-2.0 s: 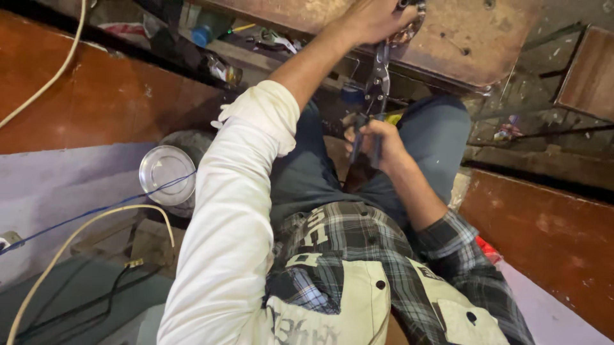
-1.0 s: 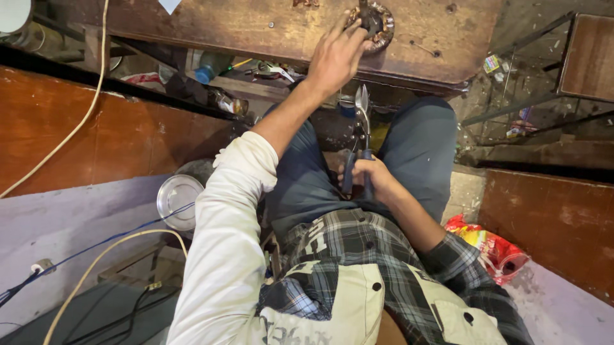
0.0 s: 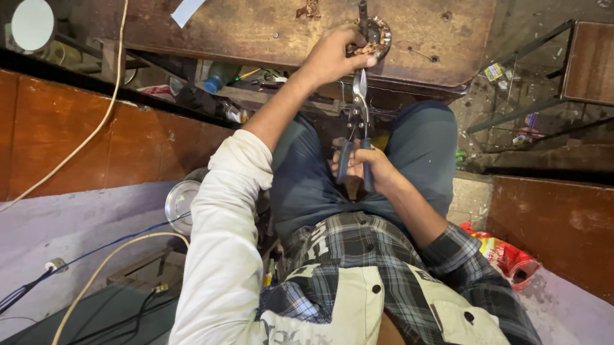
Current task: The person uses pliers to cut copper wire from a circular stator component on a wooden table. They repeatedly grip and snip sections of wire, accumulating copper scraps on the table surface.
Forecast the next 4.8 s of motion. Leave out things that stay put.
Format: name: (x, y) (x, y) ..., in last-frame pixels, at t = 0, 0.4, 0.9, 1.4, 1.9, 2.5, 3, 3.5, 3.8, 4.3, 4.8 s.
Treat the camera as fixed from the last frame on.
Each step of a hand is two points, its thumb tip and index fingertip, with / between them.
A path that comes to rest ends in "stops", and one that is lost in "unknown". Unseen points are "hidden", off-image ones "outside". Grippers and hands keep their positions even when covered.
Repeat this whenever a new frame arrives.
metal snips with grey handles: (359, 123) (363, 111) (361, 105) (360, 109) (371, 130) (384, 135) (374, 139) (363, 128) (362, 121) (365, 119) (367, 117)
round stator with copper windings: (368, 39) (370, 41) (376, 40) (380, 40) (375, 43) (375, 43) (377, 48) stops
small clump of copper wire: hidden hidden (376, 48) (378, 52) (352, 41) hidden hidden hidden hidden hidden hidden
left hand: (368, 56)/(360, 46) (366, 46)/(360, 44) (369, 53)/(367, 48) (371, 60)/(370, 49) (348, 47)/(346, 41) (331, 11)/outside (389, 24)/(385, 9) (380, 33)/(384, 19) (381, 34)/(383, 20) (381, 35)/(382, 19) (380, 39)/(381, 20)
right hand: (354, 159)/(338, 143) (361, 144)/(336, 134) (360, 126)/(333, 124) (345, 134)/(341, 128) (356, 157)/(355, 147) (367, 165)/(368, 161) (364, 171)/(361, 161) (358, 162)/(338, 143) (359, 155)/(338, 142) (362, 157)/(338, 140) (368, 153)/(345, 140)

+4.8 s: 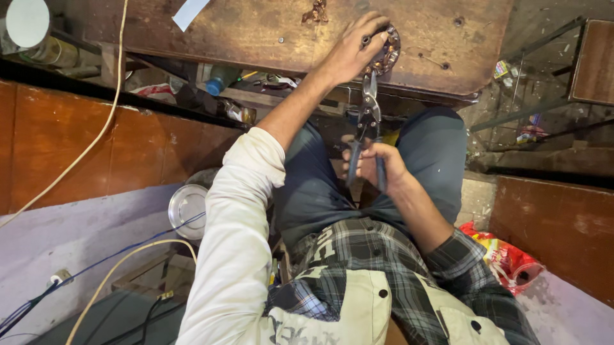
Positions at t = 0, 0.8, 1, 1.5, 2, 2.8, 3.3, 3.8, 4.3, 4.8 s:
left hand: (383, 38)/(384, 18) (380, 38)/(384, 20) (378, 40)/(381, 22) (378, 40)/(382, 22) (377, 38)/(386, 25) (380, 47)/(384, 29) (386, 48)/(389, 26) (371, 27)/(378, 18) (374, 36)/(384, 26) (381, 45)/(392, 33)
right hand: (370, 154)/(347, 141) (360, 149)/(360, 148) (367, 158)/(347, 150) (357, 155)/(350, 152) (361, 159)/(340, 152) (376, 155)/(360, 155) (364, 150)/(361, 146) (365, 138)/(376, 125) (360, 155)/(344, 138) (381, 146)/(366, 141)

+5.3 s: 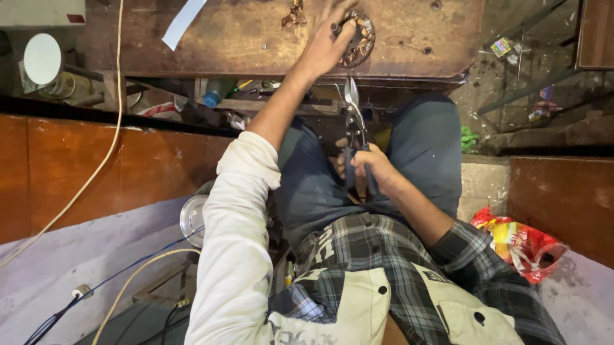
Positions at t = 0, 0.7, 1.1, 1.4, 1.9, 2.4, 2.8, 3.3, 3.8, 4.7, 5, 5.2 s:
metal snips with grey handles: (355, 127) (348, 112) (349, 111) (347, 114) (344, 112) (347, 110) (345, 112) (345, 112) (351, 114) (353, 109) (354, 109) (358, 99)
left hand: (350, 24)/(354, 2) (351, 25)/(353, 14) (354, 29)/(352, 23) (355, 28)/(351, 31) (356, 28)/(352, 27) (353, 27)/(354, 20) (350, 27)/(352, 20) (352, 26)/(348, 25) (353, 28)/(348, 26) (355, 27)/(350, 23) (352, 25)/(347, 21) (352, 25)/(355, 17)
right hand: (356, 161)/(340, 145) (353, 143)/(324, 133) (344, 143)/(331, 136) (351, 142)/(325, 136) (335, 138)/(330, 135) (346, 138)/(331, 134) (342, 144)/(327, 135) (351, 138)/(324, 131) (342, 138)/(342, 139) (356, 133)/(334, 131) (357, 136)/(339, 132) (356, 130)/(357, 123)

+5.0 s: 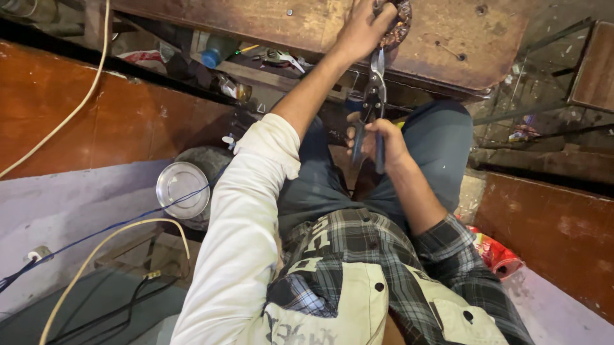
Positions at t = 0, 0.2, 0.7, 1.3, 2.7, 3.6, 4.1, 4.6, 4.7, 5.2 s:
metal snips with grey handles: (374, 100) (375, 90) (373, 101) (372, 100) (370, 95) (375, 118) (377, 109) (383, 95) (382, 94) (387, 91)
round stator with copper windings: (389, 22) (386, 25) (388, 21) (390, 21) (382, 18) (376, 10) (378, 14) (383, 14) stops
left hand: (390, 9)/(384, 3) (390, 9)/(394, 1) (391, 7)/outside (394, 10)/(392, 2) (391, 11)/outside (386, 31)/outside (370, 28)/(359, 3) (380, 35)/(378, 26) (379, 35)/(378, 28) (372, 42)/(378, 31)
right hand: (372, 128)/(352, 121) (367, 122)/(369, 115) (375, 130)/(346, 121) (366, 121)/(350, 120) (369, 123)/(351, 121) (368, 146)/(355, 131) (372, 140)/(355, 124) (379, 128)/(358, 113) (379, 127)/(358, 114) (396, 121)/(360, 112)

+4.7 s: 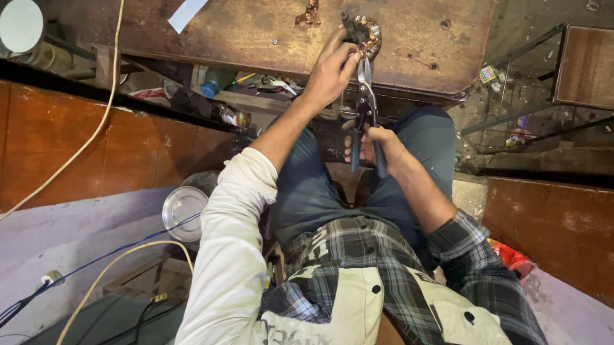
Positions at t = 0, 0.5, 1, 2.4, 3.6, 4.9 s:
metal snips with grey handles: (366, 107) (368, 104) (376, 92) (355, 116) (359, 104) (365, 108)
round stator with copper windings: (359, 38) (359, 41) (365, 43) (350, 46) (353, 46) (362, 58)
left hand: (356, 56)/(355, 50) (351, 63)/(355, 52) (349, 66)/(356, 53) (343, 67)/(338, 57) (339, 77)/(341, 65) outside/(301, 5)
right hand: (366, 138)/(346, 128) (379, 130)/(346, 126) (374, 129)/(367, 131) (357, 144)/(343, 136) (360, 137)/(360, 136) (357, 134)/(362, 123)

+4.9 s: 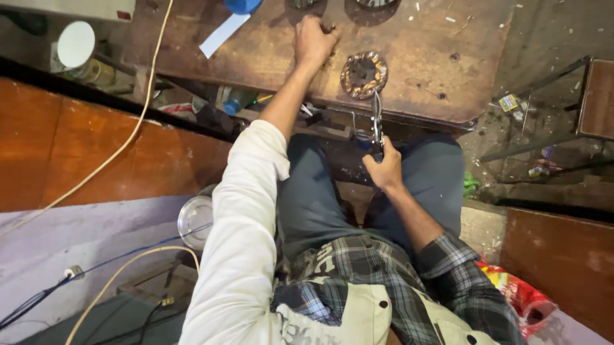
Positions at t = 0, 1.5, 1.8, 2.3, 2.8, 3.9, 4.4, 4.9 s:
metal snips with grey handles: (377, 129) hidden (421, 135) (404, 130) (402, 133) (368, 155) (364, 154) (370, 161)
left hand: (340, 30)/(324, 34) (380, 206)/(375, 216) (321, 198)/(317, 202) (327, 238)/(324, 243) (324, 240)/(323, 243) (370, 182)/(376, 163) (369, 167)/(369, 158) (337, 128)/(323, 95)
right hand: (368, 153)/(373, 143) (429, 154)/(439, 141) (399, 149)/(403, 133) (397, 157)/(397, 143) (390, 160)/(390, 145) (364, 183)/(382, 149) (363, 195)/(378, 151) (362, 186)/(367, 168)

